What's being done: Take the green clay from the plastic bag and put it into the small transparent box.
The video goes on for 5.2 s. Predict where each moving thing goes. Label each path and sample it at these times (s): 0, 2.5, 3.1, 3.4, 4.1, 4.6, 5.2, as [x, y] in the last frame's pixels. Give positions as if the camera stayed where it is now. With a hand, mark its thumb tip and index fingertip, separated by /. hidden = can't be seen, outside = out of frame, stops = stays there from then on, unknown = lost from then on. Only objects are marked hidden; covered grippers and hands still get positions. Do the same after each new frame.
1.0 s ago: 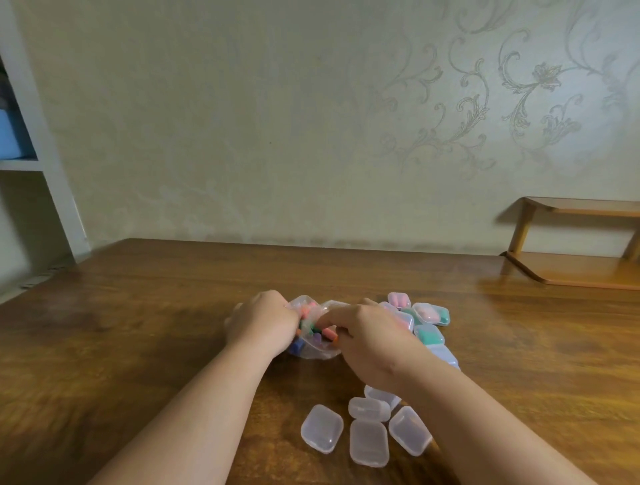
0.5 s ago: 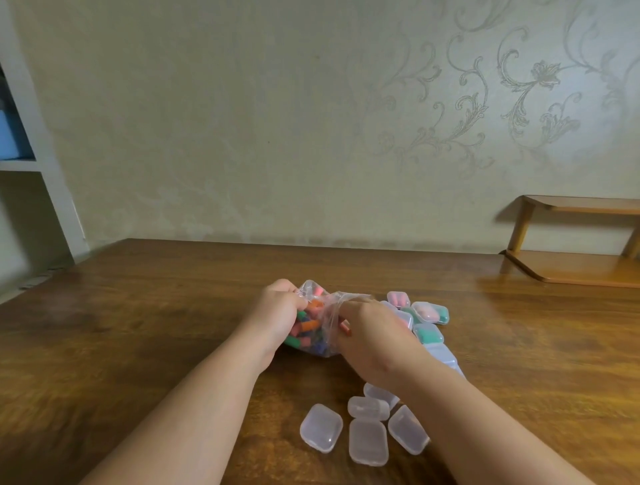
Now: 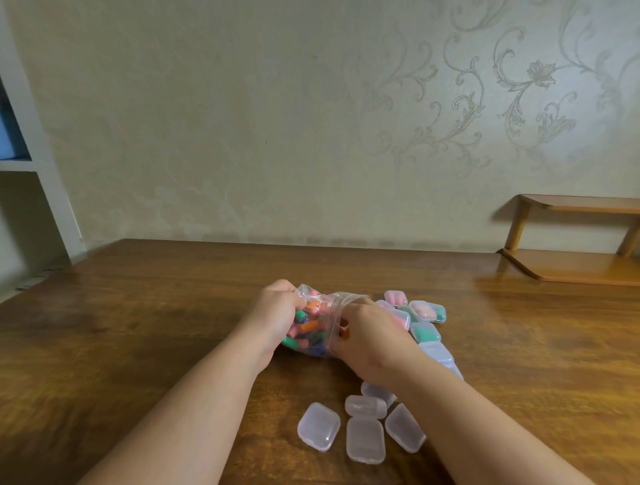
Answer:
clear plastic bag of colored clay: [312, 321] [309, 317] [309, 323] [312, 311] [341, 329] stops
green clay pieces: hidden hidden [342, 336] [342, 317] [383, 292] [383, 291] [378, 301]
small transparent box: [378, 393] [378, 393] [378, 393] [378, 393] [378, 393] [370, 367] [344, 290]
left hand: [303, 300]/[301, 295] [290, 300]/[288, 298] [295, 301]/[290, 295] [289, 286]/[286, 289] [379, 332]/[374, 339] [377, 364]/[375, 343] [342, 308]/[344, 281]
right hand: [329, 338]/[341, 313] [332, 316]/[333, 301] [322, 345]/[334, 321] [344, 318]/[336, 309] [389, 298]/[380, 281] [388, 296]/[379, 278] [382, 300]/[365, 292]

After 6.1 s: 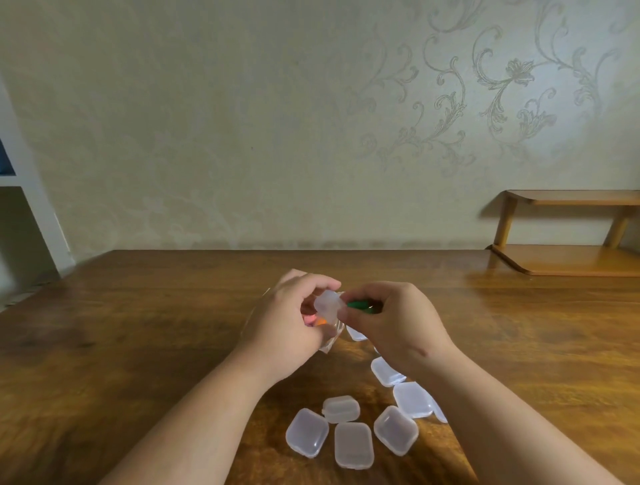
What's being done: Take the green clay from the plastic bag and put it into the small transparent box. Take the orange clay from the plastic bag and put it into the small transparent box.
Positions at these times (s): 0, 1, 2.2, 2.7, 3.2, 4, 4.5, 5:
green clay pieces: [359, 305] hidden [356, 291] [338, 300] [334, 300] [342, 296] [412, 293] [407, 308]
small transparent box: [330, 306] [329, 303] [327, 305] [320, 302] [315, 299] [342, 295] [413, 293] [407, 307]
left hand: [333, 321]/[340, 281] [335, 317]/[333, 291] [334, 316]/[334, 282] [343, 311]/[336, 282] [338, 311]/[331, 280] [335, 294]/[343, 275] [315, 292]/[326, 282] [297, 297]/[315, 285]
right hand: [337, 305]/[335, 291] [336, 302]/[333, 308] [359, 288]/[356, 283] [347, 294]/[345, 287] [341, 295]/[337, 289] [363, 272]/[347, 279] [413, 279]/[415, 278] [408, 292]/[415, 299]

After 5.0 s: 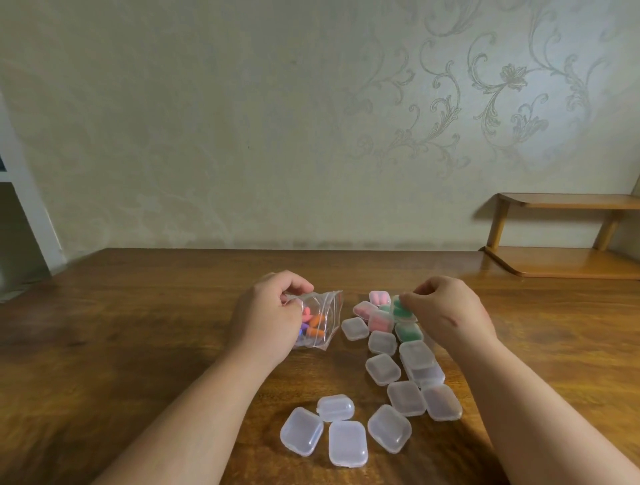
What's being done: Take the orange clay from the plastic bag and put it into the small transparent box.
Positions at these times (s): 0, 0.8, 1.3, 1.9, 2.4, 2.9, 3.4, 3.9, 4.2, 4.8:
orange clay pieces: [315, 326] [315, 326] [334, 336] [332, 333] [359, 295] [344, 294] [339, 298] [335, 300] [353, 294] [363, 290]
small transparent box: [335, 407] [335, 407] [335, 407] [335, 407] [335, 407] [335, 407] [335, 407] [335, 407] [335, 407] [343, 326]
left hand: [293, 297]/[311, 285] [293, 313]/[306, 300] [305, 315]/[317, 309] [299, 323]/[309, 307] [286, 285]/[292, 265] [335, 301]/[329, 290] [334, 305]/[329, 289] [332, 305]/[328, 286] [351, 346]/[355, 345] [347, 338]/[358, 301]
right hand: [403, 292]/[410, 300] [333, 317]/[310, 304] [321, 343]/[328, 330] [330, 329]/[327, 329] [366, 294]/[355, 285] [354, 289]/[347, 279] [350, 293]/[346, 287] [338, 304]/[342, 296] [357, 296]/[360, 290] [366, 288]/[366, 281]

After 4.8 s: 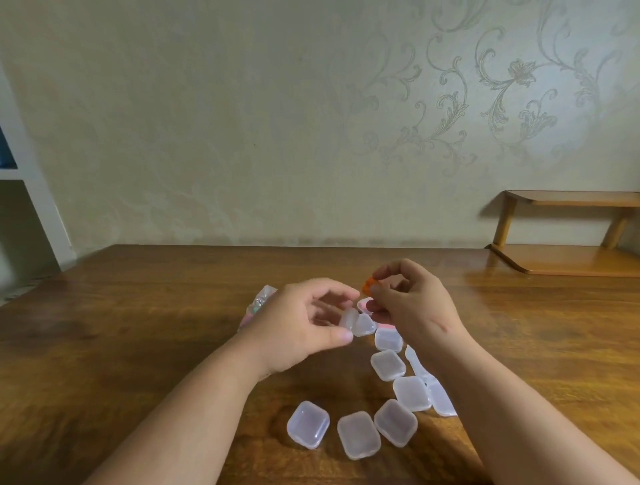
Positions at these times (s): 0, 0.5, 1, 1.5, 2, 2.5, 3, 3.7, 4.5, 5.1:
orange clay pieces: [369, 286] [359, 300] [355, 311] [361, 285] [350, 302] [345, 310] [353, 313] [351, 301] [335, 294] [348, 289]
small transparent box: [349, 321] [330, 294] [339, 291] [338, 284] [336, 284] [334, 290] [338, 292] [329, 301] [321, 297] [331, 287]
left hand: [353, 333]/[364, 296] [339, 311]/[325, 284] [333, 305]/[340, 276] [332, 295]/[339, 270] [331, 298]/[335, 272] [339, 305]/[332, 285] [328, 277]/[330, 256] [336, 313]/[341, 282] [348, 307]/[335, 278] [344, 286]/[333, 257]
right hand: [371, 284]/[372, 277] [365, 292]/[357, 289] [350, 283]/[340, 301] [350, 292]/[347, 274] [348, 280]/[342, 290] [344, 292]/[336, 295] [351, 290]/[344, 295] [359, 294]/[347, 290] [342, 287]/[337, 282] [352, 283]/[355, 278]

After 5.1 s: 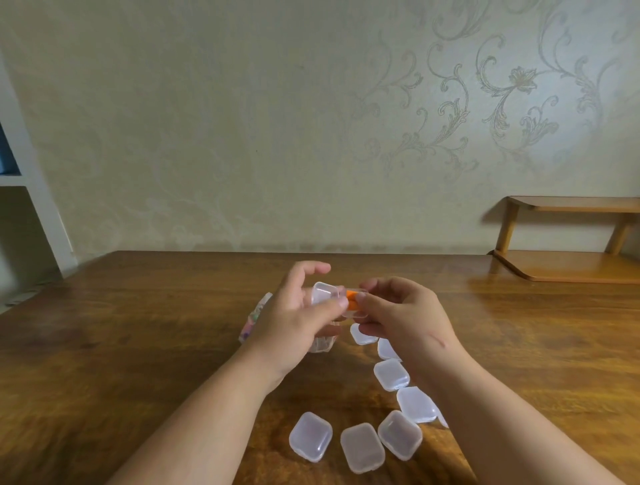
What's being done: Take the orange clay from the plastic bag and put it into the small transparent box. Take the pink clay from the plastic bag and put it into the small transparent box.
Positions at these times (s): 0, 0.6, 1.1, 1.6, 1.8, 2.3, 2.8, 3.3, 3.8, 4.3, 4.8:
clear plastic bag of colored clay: [320, 341] [320, 341] [320, 341] [320, 341] [320, 341] [314, 322] [321, 351] stops
orange clay pieces: [352, 300] [345, 302] [347, 305] [405, 288] [407, 291] [344, 299] stops
small transparent box: [335, 297] [346, 300] [347, 302] [405, 287] [408, 290] [344, 297] stops
left hand: [347, 294]/[335, 265] [341, 298]/[343, 281] [344, 293]/[340, 282] [309, 282]/[315, 278] [314, 293]/[317, 289] [314, 319]/[309, 279] [303, 299]/[317, 295] [320, 347]/[331, 313] [310, 338]/[327, 304] [310, 337]/[328, 305] [312, 340]/[325, 309]
right hand: [355, 291]/[357, 286] [353, 295]/[351, 293] [350, 286]/[348, 296] [402, 274]/[410, 271] [407, 280]/[415, 277] [392, 277]/[387, 273] [357, 328]/[332, 330] [345, 358]/[348, 334] [338, 346]/[343, 333] [339, 336]/[333, 336] [335, 345]/[333, 341]

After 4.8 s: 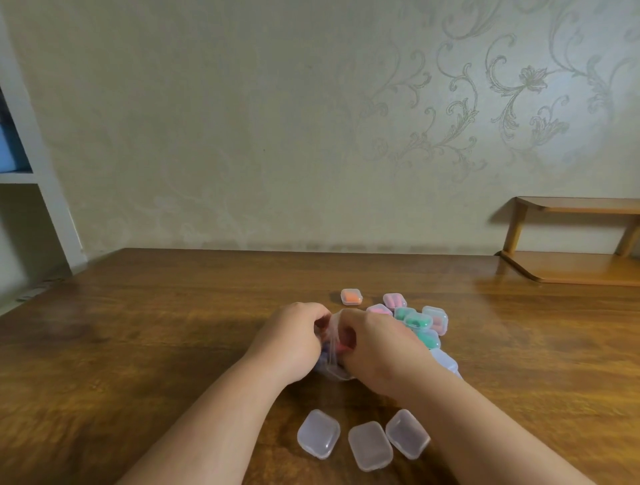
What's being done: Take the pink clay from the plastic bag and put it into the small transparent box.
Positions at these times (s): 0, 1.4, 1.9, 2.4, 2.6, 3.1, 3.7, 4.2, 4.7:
clear plastic bag of colored clay: [331, 349] [325, 335] stops
pink clay pieces: [342, 346] [341, 296] [339, 292] [349, 301] [350, 304] [358, 302] [361, 304] [367, 302] [355, 325]
small transparent box: [318, 434] [318, 434] [318, 434] [318, 434] [318, 434] [318, 434] [321, 430] [338, 321] [330, 304]
left hand: [319, 339]/[332, 308] [338, 300]/[339, 280] [336, 292]/[337, 275] [334, 291]/[340, 283] [337, 294]/[341, 287] [352, 308]/[351, 308] [350, 433]/[337, 409] [346, 333]/[357, 313] [341, 317]/[346, 295]
right hand: [342, 344]/[340, 340] [365, 293]/[373, 278] [363, 295]/[360, 284] [351, 307]/[360, 289] [351, 312]/[354, 290] [358, 297]/[361, 294] [359, 295]/[365, 294] [368, 296]/[363, 294] [351, 301]/[343, 317]

